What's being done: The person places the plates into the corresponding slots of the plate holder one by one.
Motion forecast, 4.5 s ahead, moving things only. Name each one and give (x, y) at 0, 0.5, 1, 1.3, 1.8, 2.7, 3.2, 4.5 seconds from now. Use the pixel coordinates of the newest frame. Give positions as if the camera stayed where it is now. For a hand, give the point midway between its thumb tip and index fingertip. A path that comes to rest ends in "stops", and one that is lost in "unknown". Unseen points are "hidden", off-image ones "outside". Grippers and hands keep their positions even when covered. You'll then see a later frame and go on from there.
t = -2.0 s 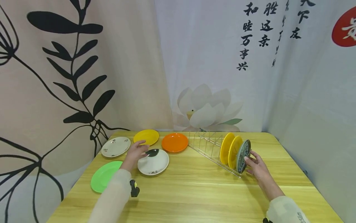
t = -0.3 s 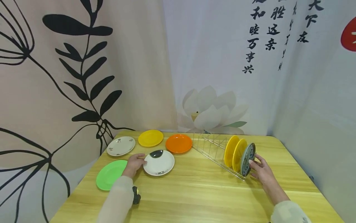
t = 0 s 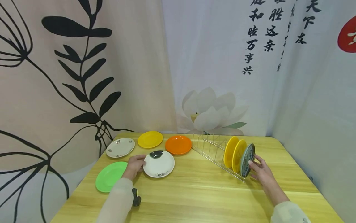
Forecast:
white plate with dark patch: (159, 164) (158, 163) (156, 155) (160, 151) (169, 143) (190, 132) (199, 130) (222, 140)
left hand: (142, 160) (142, 160) (140, 153) (144, 147) (153, 138) (176, 126) (186, 124) (212, 132)

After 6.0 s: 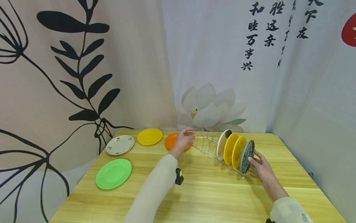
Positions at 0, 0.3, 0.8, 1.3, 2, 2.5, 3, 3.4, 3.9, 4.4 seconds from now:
green plate: (114, 173) (114, 173) (114, 173) (114, 173) (114, 173) (114, 173) (117, 174) (120, 172) (125, 167) (136, 153)
left hand: (192, 132) (182, 132) (163, 133) (138, 137) (99, 156) (92, 169) (98, 170) (103, 168) (108, 162) (119, 151)

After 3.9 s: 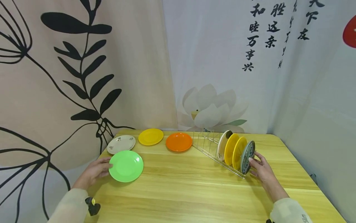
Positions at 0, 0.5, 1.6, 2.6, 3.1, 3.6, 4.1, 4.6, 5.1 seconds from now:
green plate: (126, 166) (137, 152) (175, 132) (207, 126) (215, 133) (216, 140) stops
left hand: (110, 161) (120, 151) (161, 126) (196, 120) (207, 127) (202, 130) (189, 127) (168, 130) (160, 140)

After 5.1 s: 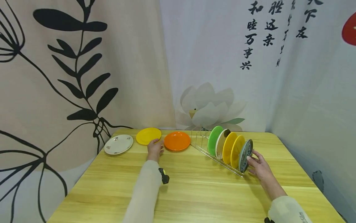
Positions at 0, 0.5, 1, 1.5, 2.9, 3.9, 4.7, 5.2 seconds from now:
orange plate: (177, 141) (177, 141) (176, 141) (177, 141) (168, 141) (178, 123) (193, 120) (203, 125)
left hand: (158, 140) (163, 144) (163, 144) (165, 146) (154, 139) (164, 122) (181, 118) (192, 121)

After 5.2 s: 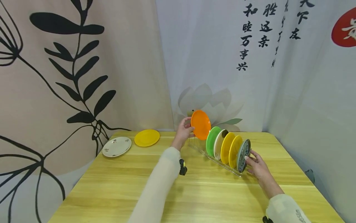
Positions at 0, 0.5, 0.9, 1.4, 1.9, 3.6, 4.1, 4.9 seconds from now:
orange plate: (201, 125) (205, 130) (206, 137) stops
left hand: (190, 122) (196, 128) (196, 133) (182, 130) (139, 134) (110, 156) (108, 159) (99, 156)

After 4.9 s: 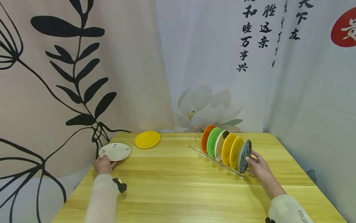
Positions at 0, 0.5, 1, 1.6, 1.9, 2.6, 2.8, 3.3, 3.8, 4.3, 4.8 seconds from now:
white floral plate: (115, 152) (120, 144) (137, 134) (157, 127) (165, 124) (180, 121) (184, 120) (190, 122) (195, 125) (198, 127) (201, 135)
left hand: (100, 157) (104, 148) (121, 136) (142, 127) (151, 125) (167, 122) (170, 121) (177, 122) (184, 125) (188, 127) (188, 131)

